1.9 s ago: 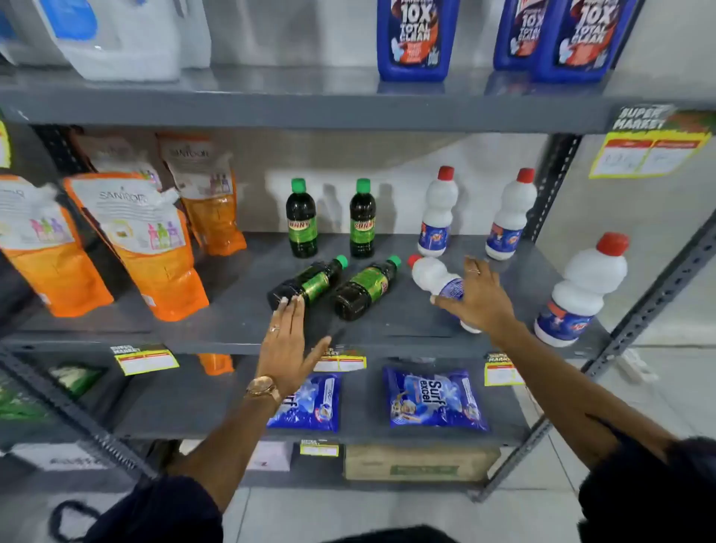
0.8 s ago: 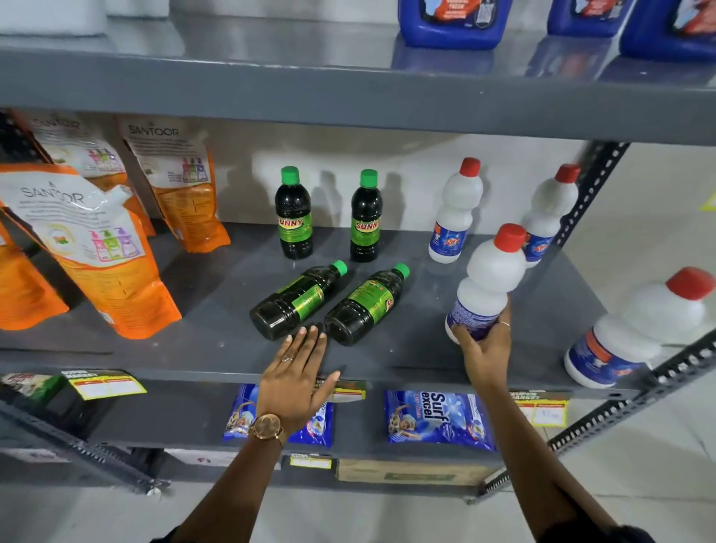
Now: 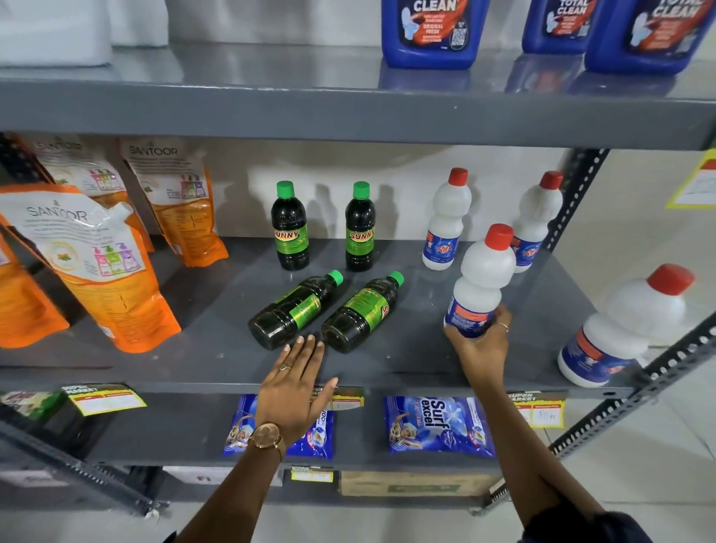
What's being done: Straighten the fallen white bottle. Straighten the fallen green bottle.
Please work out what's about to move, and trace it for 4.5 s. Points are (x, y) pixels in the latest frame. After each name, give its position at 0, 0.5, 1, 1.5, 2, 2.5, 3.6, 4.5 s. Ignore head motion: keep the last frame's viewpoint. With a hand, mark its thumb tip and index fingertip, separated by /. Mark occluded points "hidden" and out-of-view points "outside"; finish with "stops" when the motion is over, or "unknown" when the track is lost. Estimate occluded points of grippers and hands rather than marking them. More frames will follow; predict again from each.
white bottle with red cap: (480, 282) (476, 281) (473, 284) (475, 282) (494, 320) (497, 324) (483, 327) (483, 327)
dark bottle with green cap: (362, 312) (362, 312) (362, 312) (362, 312) (362, 312) (362, 312) (366, 278) (366, 297)
left hand: (333, 374)/(316, 347) (334, 375)/(316, 348) (334, 374)/(315, 348) (336, 375)/(316, 347) (336, 376)/(316, 347) (340, 380)/(317, 341) (236, 327)/(236, 305) (240, 329)/(226, 297)
right hand: (445, 327)/(485, 305) (450, 330)/(485, 304) (460, 350)/(485, 322) (441, 322)/(481, 313) (460, 372)/(493, 348) (463, 377)/(499, 350) (335, 284)/(388, 271) (337, 333)/(367, 316)

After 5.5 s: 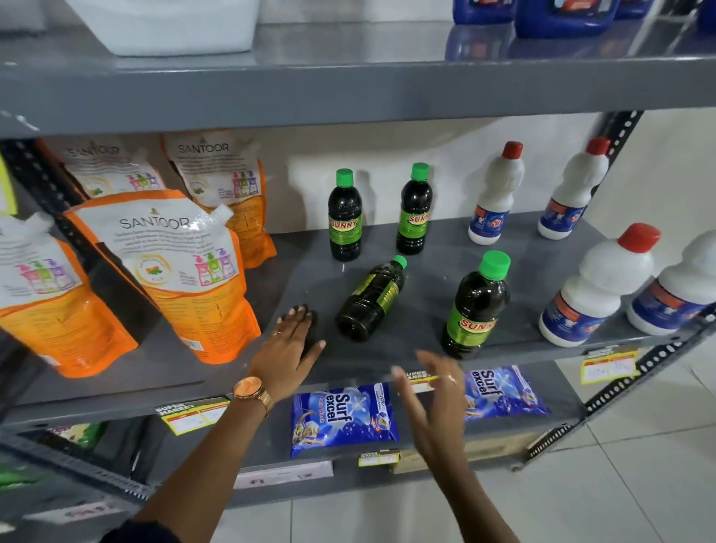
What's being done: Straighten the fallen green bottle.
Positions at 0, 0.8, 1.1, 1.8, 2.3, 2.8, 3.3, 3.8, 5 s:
dark bottle with green cap: (475, 307) (475, 307) (475, 307) (475, 307) (475, 307) (475, 307) (475, 307) (469, 307) (458, 307)
dark bottle with green cap: (371, 298) (374, 269) (373, 276) (369, 281) (373, 316) (371, 317) (366, 315) stops
left hand: (323, 341)/(306, 309) (315, 340)/(300, 308) (316, 341)/(298, 308) (319, 344)/(300, 311) (320, 346)/(300, 311) (317, 346)/(300, 314) (330, 372)/(315, 324) (385, 369)/(343, 331) (490, 368)/(444, 339)
right hand: (397, 371)/(417, 352) (342, 299)/(385, 268) (334, 306)/(384, 282) (347, 325)/(375, 290) (358, 375)/(381, 333) (359, 379)/(381, 334) (431, 369)/(476, 336) (449, 367)/(472, 330) (554, 360)/(566, 325)

